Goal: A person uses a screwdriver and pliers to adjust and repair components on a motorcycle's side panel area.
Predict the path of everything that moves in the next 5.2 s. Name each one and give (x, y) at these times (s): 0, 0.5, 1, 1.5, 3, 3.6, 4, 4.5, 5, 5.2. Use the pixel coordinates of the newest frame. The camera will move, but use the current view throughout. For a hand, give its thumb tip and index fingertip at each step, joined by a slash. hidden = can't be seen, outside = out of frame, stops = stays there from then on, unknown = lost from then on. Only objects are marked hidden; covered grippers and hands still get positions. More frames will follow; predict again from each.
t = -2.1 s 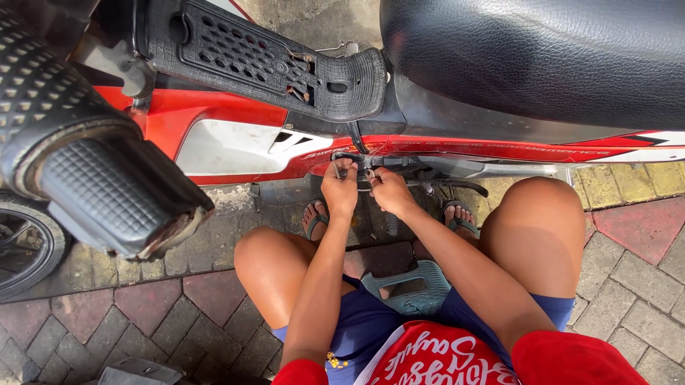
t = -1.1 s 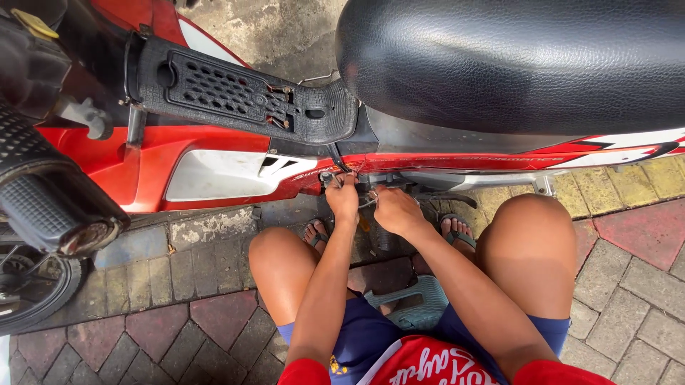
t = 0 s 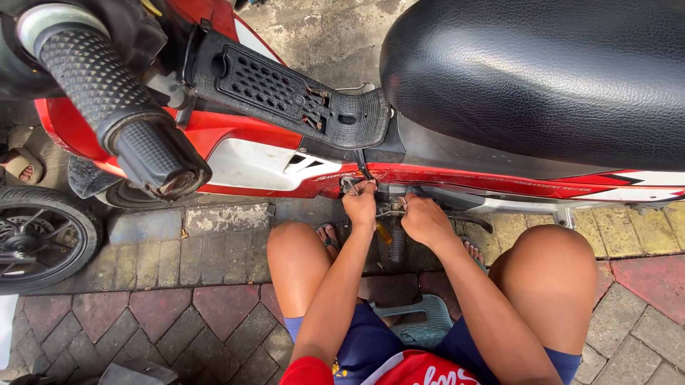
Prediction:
silver ring wrench: (352, 187) (355, 187) (361, 188) (360, 188) (363, 198) (359, 202) (373, 207) (365, 208) stops
screwdriver with amber handle: (378, 224) (376, 223) (374, 226) hidden (341, 206) (334, 209) (337, 209) stops
left hand: (372, 182)/(372, 183) (373, 182)/(372, 183) (371, 182)/(372, 184) (370, 183)/(370, 183) (347, 202)/(349, 195) (339, 204)/(341, 200) stops
right hand: (409, 207)/(408, 206) (414, 204)/(412, 202) (418, 202)/(415, 199) (421, 200)/(419, 196) (370, 187)/(367, 186) (371, 186)/(368, 188) (370, 188)/(370, 192) (371, 185)/(367, 187) stops

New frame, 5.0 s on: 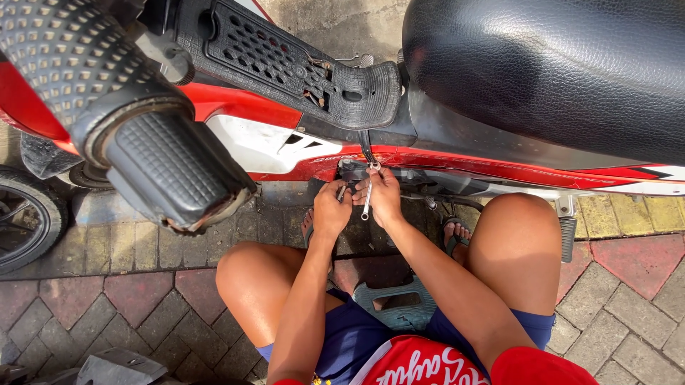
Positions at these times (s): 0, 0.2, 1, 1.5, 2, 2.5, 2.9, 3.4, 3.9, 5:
screwdriver with amber handle: (340, 195) (341, 195) (340, 197) (348, 205) (355, 213) (349, 211) (360, 218) (363, 216) (367, 215) (357, 238)
left hand: (347, 191)/(345, 185) (345, 191)/(345, 185) (346, 192)/(345, 186) (363, 209)/(359, 211) (368, 214)/(363, 214) (361, 211)/(365, 214) (372, 219)/(368, 223) (376, 218)/(369, 222) (381, 216)/(375, 217) (369, 209)/(378, 211)

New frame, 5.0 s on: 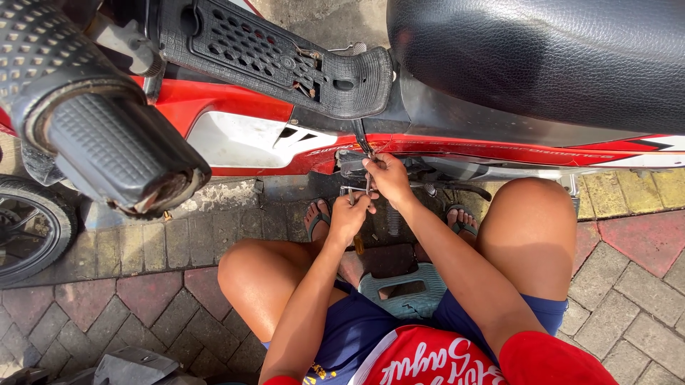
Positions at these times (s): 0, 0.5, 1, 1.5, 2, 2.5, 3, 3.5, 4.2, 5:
silver ring wrench: (368, 182) (363, 181) (363, 180) (364, 182) (353, 182) (338, 184) stops
screwdriver with amber handle: (356, 230) (355, 229) (352, 230) (350, 207) (332, 223) hidden hidden hidden hidden hidden
left hand: (367, 200)/(377, 201) (355, 192)/(365, 186) (365, 191)/(364, 189) (360, 194)/(371, 198) (341, 197)/(350, 200) (328, 198)/(336, 200) stops

